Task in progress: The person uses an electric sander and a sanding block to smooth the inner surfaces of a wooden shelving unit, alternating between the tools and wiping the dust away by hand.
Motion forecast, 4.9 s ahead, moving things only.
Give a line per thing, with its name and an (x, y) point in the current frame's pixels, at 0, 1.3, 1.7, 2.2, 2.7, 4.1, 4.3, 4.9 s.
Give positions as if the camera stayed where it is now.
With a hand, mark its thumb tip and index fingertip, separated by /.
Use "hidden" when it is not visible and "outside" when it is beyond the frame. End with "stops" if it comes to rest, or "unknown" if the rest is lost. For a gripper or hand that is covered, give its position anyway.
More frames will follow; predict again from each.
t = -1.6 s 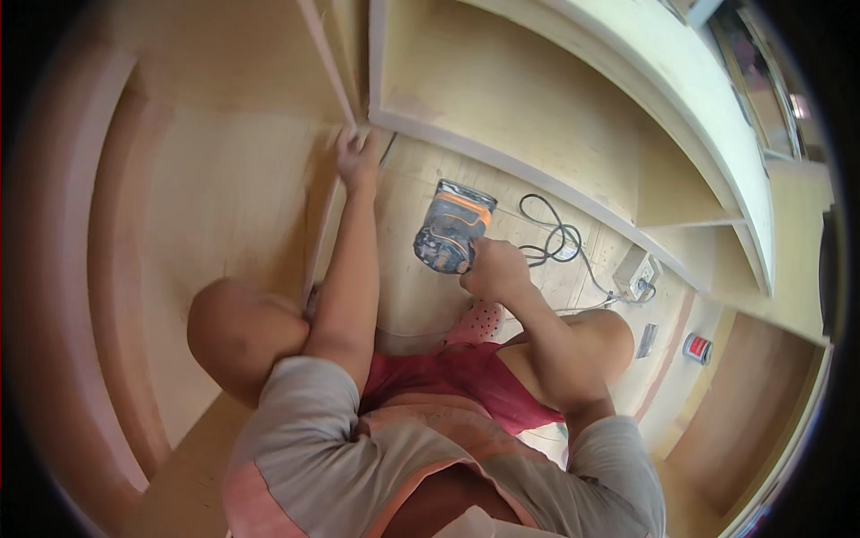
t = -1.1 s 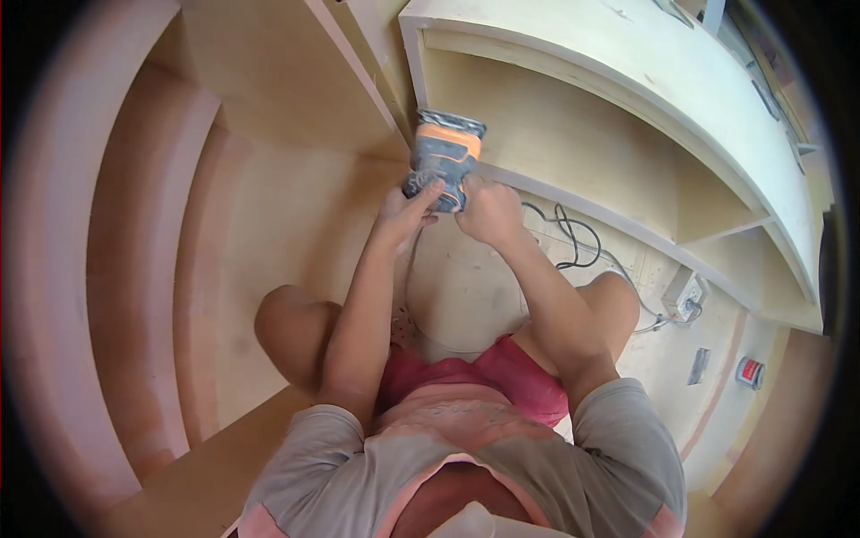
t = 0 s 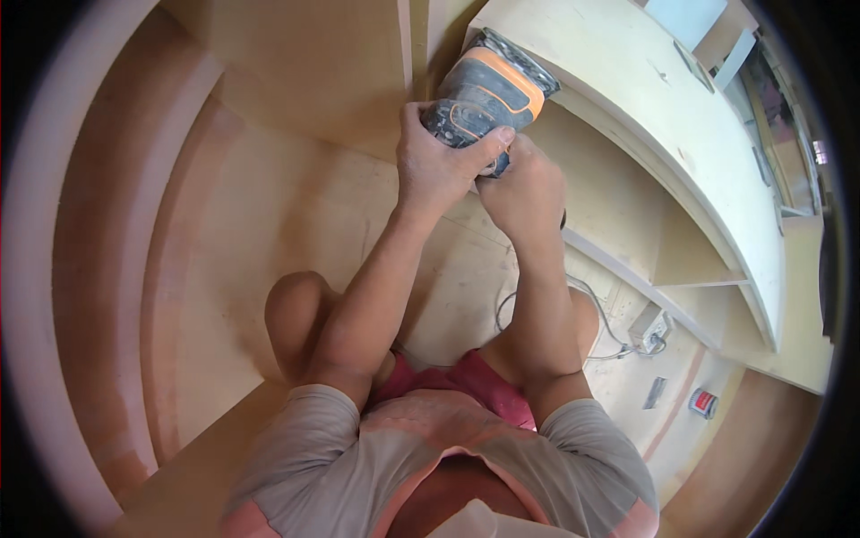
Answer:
orange and grey electric sander: (489, 97) (463, 139) (471, 142) (463, 175) (458, 192) (450, 191) stops
left hand: (505, 132)/(444, 111) (472, 164)/(435, 156) (485, 168)/(439, 158) (477, 197)/(440, 199) (460, 217)/(429, 207) (454, 217)/(425, 200) stops
right hand: (490, 163)/(504, 157) (481, 192)/(486, 183) (490, 191)/(496, 182) (473, 223)/(480, 208) (453, 244)/(466, 227) (452, 240)/(460, 225) stops

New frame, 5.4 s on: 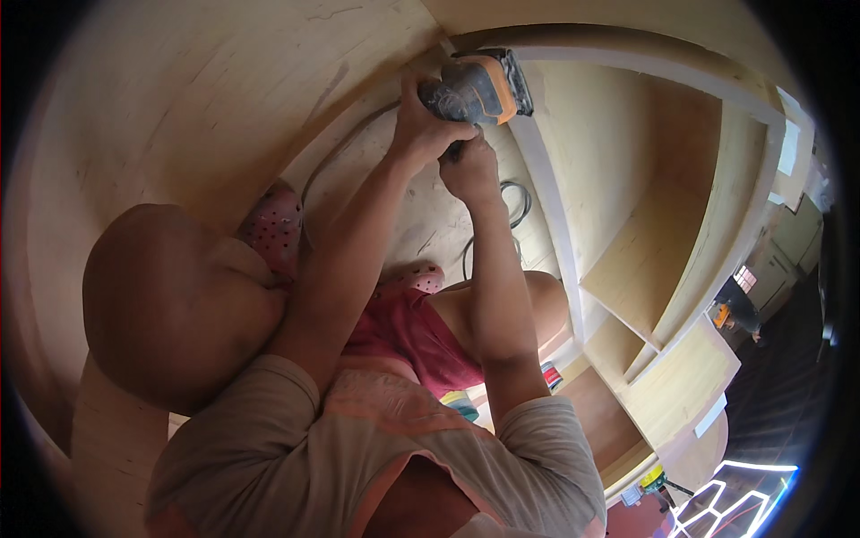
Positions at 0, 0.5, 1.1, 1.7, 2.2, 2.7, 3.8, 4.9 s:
orange and grey electric sander: (477, 90) (488, 92) (478, 91) (497, 124) (505, 185) (452, 136) (421, 154) (449, 165)
flat grey rectangular scraper / sanding plate: (517, 349) (517, 349) (517, 349) (517, 349) (517, 349) (517, 349) (498, 343) (523, 41)
left hand: (476, 128)/(432, 81) (483, 129)/(438, 82) (475, 126)/(429, 79) (487, 133)/(446, 78) (468, 153)/(454, 131) (454, 146)/(440, 122) (419, 177)/(399, 109) (448, 186)/(424, 134)
right hand: (447, 148)/(459, 129) (454, 150)/(467, 132) (446, 143)/(461, 123) (453, 187)/(457, 173) (503, 249)/(503, 240) (486, 340)/(497, 342) (497, 349)/(504, 343) (548, 7)/(555, 6)

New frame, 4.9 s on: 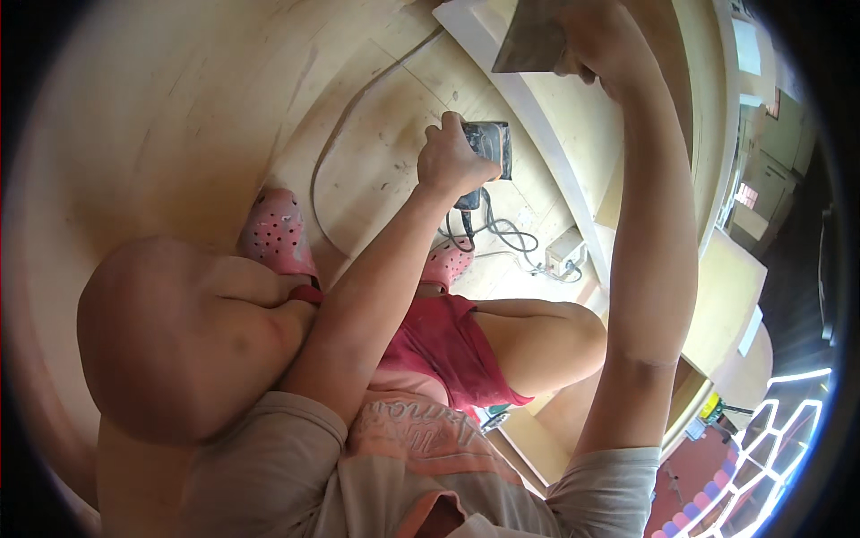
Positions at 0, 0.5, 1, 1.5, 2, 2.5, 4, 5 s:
orange and grey electric sander: (485, 151) (494, 141) (479, 145) (496, 135) (506, 130) (500, 122) (481, 120) (451, 69)
flat grey rectangular scraper / sanding plate: (533, 38) (517, 30) (492, 34) (475, 64) (497, 53) (499, 45) (556, 96) (480, 191)
left hand: (491, 169)/(454, 128) (500, 167)/(469, 124) (481, 169)/(454, 132) (491, 156)/(469, 121) (504, 155)/(484, 122) (499, 149)/(479, 116) (498, 146)/(459, 114) (459, 82)/(400, 71)
right hand: (559, 14)/(560, 9) (536, 42)/(546, 39) (500, 29)/(518, 42) (457, 44)/(468, 33) (481, 34)/(493, 28) (489, 15)/(489, 22) (518, 70)/(525, 70) (500, 165)/(505, 116)

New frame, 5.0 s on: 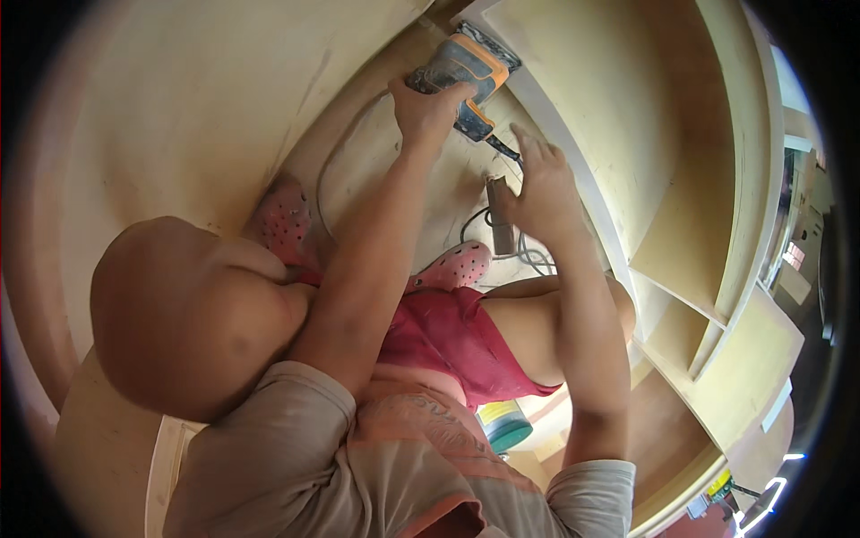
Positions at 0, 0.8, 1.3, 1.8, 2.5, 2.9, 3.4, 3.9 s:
orange and grey electric sander: (465, 74) (523, 160) (519, 124) (474, 64) (470, 57) (476, 57) (465, 53) (484, 26)
flat grey rectangular scraper / sanding plate: (500, 215) hidden hidden (530, 182) (530, 182) (530, 182) (530, 182) hidden
left hand: (470, 86)/(416, 75) (409, 44)/(408, 38) (422, 214)/(419, 201) (470, 79)/(463, 72) (463, 82)/(456, 74) (468, 84)/(456, 72) (461, 80)/(437, 62) (478, 61)/(427, 32)
right hand: (510, 179)/(519, 125) (528, 216)/(533, 206) (529, 173)/(528, 164) (464, 123)/(469, 115) (444, 124)/(464, 108) (444, 126)/(466, 109) (441, 122)/(462, 103) (446, 102)/(472, 80)

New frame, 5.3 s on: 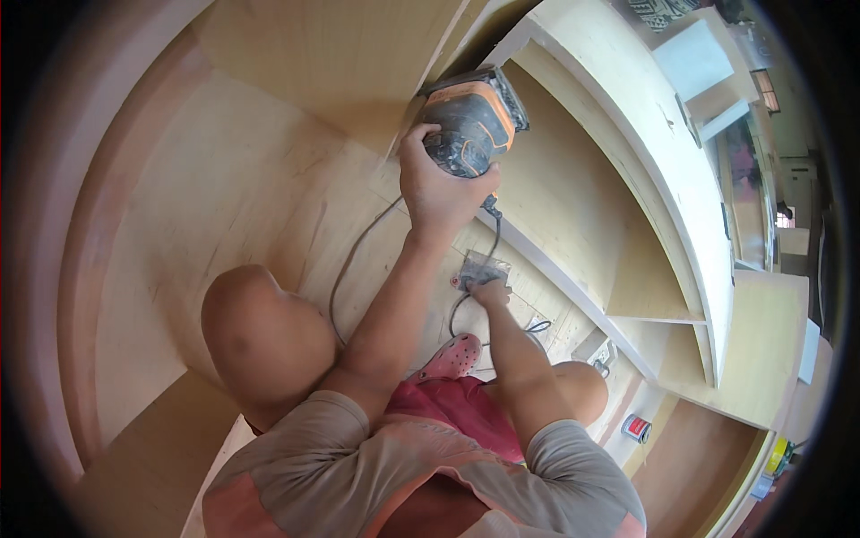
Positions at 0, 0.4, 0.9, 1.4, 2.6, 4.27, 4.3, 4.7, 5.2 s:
orange and grey electric sander: (470, 124) (472, 132) (414, 177) (416, 187) stops
flat grey rectangular scraper / sanding plate: (484, 273) (483, 271) (540, 231) (447, 415) (339, 398) (413, 149) (411, 151) (440, 125) (448, 110)
left hand: (488, 169)/(432, 131) (482, 170)/(431, 136) (417, 193)/(386, 187) (415, 204)/(389, 196) (419, 205)/(386, 203) stops
right hand: (471, 284)/(505, 281) (480, 284)/(517, 280) (555, 244)/(571, 230) (483, 410)/(449, 358) (365, 464)/(361, 373) (424, 141)/(428, 148) (424, 140)/(427, 147) (440, 120)/(438, 137) (449, 103)/(446, 121)

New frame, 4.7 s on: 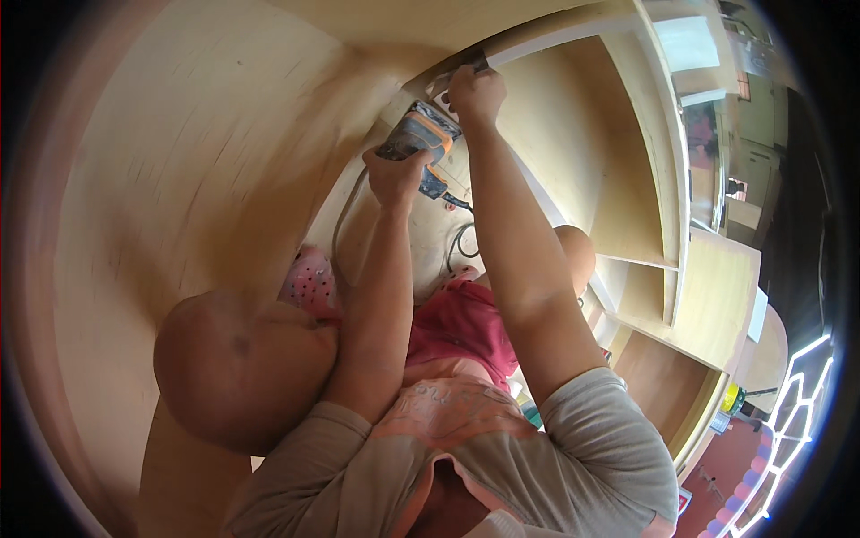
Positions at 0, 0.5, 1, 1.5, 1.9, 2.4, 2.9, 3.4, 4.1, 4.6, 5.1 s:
orange and grey electric sander: (421, 137) (422, 140) (429, 139) (434, 134) (443, 132) (425, 138) (418, 133) (423, 133) (439, 126) (455, 117) (437, 87)
flat grey rectangular scraper / sanding plate: (457, 73) (483, 63) (556, 38) (604, 35) (759, 125) (597, 84) (613, 46) (617, 17) (612, 160) (513, 236) hidden
left hand: (428, 154)/(383, 149) (430, 155)/(385, 150) (434, 154)/(392, 148) (436, 149)/(394, 141) (446, 150)/(405, 138) (427, 152)/(384, 135) (420, 149)/(374, 125) (432, 155)/(390, 127) (440, 148)/(395, 123) (449, 126)/(429, 116) (429, 111)/(420, 102)
right hand: (461, 68)/(454, 84) (483, 56)/(473, 73) (542, 36)/(536, 53) (576, 30)/(567, 47) (737, 120)/(722, 120) (566, 82)/(557, 60) (594, 17)/(577, 2) (604, 6)/outside (594, 152)/(590, 127) (480, 184)/(483, 160) (428, 144)/(434, 137)

